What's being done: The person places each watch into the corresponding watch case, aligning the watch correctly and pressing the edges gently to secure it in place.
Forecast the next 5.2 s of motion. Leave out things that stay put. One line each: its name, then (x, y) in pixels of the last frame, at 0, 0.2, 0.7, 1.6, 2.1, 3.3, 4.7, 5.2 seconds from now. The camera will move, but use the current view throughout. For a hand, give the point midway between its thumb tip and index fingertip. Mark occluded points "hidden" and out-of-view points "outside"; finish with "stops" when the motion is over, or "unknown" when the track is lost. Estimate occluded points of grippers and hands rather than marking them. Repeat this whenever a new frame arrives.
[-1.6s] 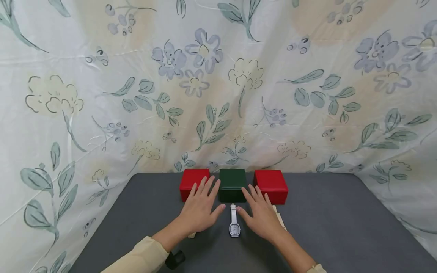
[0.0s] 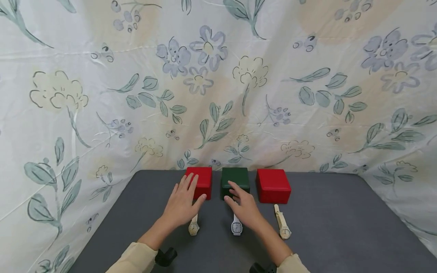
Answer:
left hand: (202, 188) (200, 187) (195, 185) (189, 183) (189, 184) (190, 171) (200, 182) (197, 180)
right hand: (227, 190) (224, 190) (214, 189) (207, 185) (205, 187) (211, 187) stops

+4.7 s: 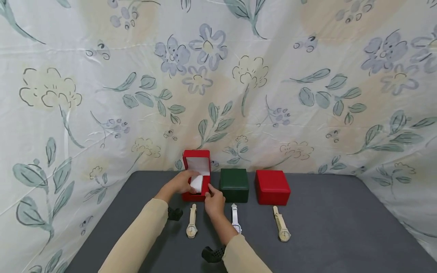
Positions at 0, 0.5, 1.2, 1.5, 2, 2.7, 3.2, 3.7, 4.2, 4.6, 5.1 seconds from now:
cream strap watch: (192, 226) (192, 226) (192, 226) (191, 227) (193, 226) (201, 212) (202, 214) (205, 214) (201, 199) (202, 193) (202, 185)
white watch cushion: (197, 183) (192, 182) (182, 192) (182, 192) (182, 193) (189, 205) (193, 204) (195, 208) (190, 193) (191, 190) (190, 185)
left hand: (199, 184) (196, 182) (185, 193) (184, 192) (185, 193) (189, 202) (195, 203) (200, 206) (193, 194) (194, 190) (191, 183)
right hand: (210, 188) (208, 188) (199, 199) (191, 212) (194, 214) (203, 194) (202, 193) (203, 189) (204, 194) (204, 191) (205, 185)

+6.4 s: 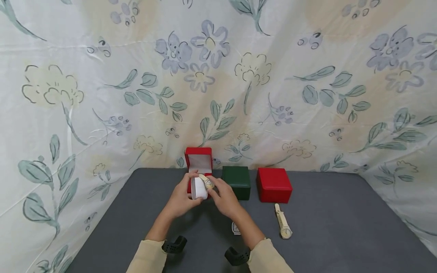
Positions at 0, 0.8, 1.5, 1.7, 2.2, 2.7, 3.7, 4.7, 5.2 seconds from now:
cream strap watch: (208, 183) (202, 178) (206, 185) (206, 188) (207, 190) (197, 182) stops
white watch cushion: (199, 188) (195, 180) (202, 187) (203, 189) (207, 190) (197, 182) stops
left hand: (202, 188) (196, 177) (201, 186) (202, 189) (206, 189) (196, 181) (196, 181) (187, 151) (190, 154)

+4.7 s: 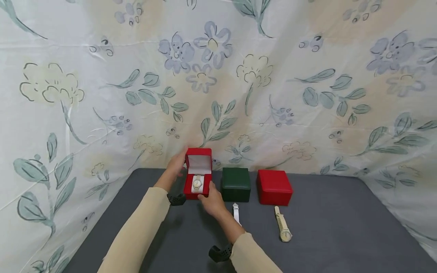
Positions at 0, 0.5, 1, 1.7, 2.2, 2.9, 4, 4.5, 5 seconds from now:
left hand: (188, 151) (190, 154) (190, 160) (191, 173) (193, 170) (227, 175) (229, 168) (230, 164) (237, 182)
right hand: (206, 188) (207, 184) (209, 167) (208, 180) (215, 172) (245, 176) (246, 185) stops

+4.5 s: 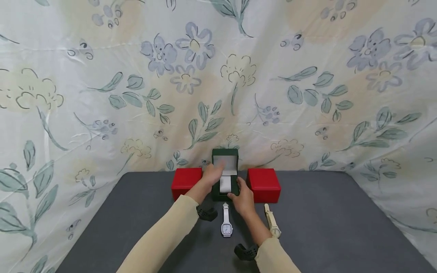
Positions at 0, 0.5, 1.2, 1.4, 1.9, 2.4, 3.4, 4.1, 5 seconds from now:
white strap watch: (227, 225) (227, 225) (227, 225) (227, 225) (227, 225) (227, 225) (226, 223) (225, 220) (231, 201)
white watch cushion: (225, 184) (226, 183) (227, 183) (227, 183) (223, 177) (215, 188) (216, 190) (215, 193) (216, 207)
left hand: (219, 164) (226, 182) (228, 184) (228, 183) (225, 177) (215, 187) (217, 188) (217, 190) (219, 206)
right hand: (235, 186) (235, 187) (234, 187) (234, 188) (234, 186) (239, 189) (225, 221) (224, 217) (229, 206)

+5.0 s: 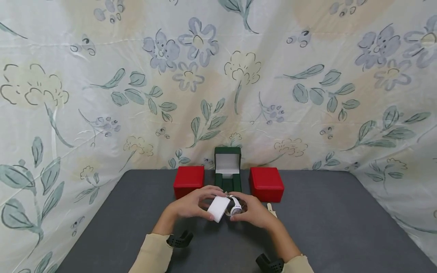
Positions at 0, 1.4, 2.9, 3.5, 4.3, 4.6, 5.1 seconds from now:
white strap watch: (236, 209) (215, 178) (227, 184) (230, 179) (228, 183) stops
white watch cushion: (218, 208) (209, 180) (227, 186) (228, 181) (228, 184) stops
left hand: (221, 207) (213, 179) (227, 185) (229, 181) (226, 181) (215, 160) (223, 151)
right hand: (231, 207) (226, 197) (233, 184) (234, 181) (234, 183) (236, 185) (239, 186)

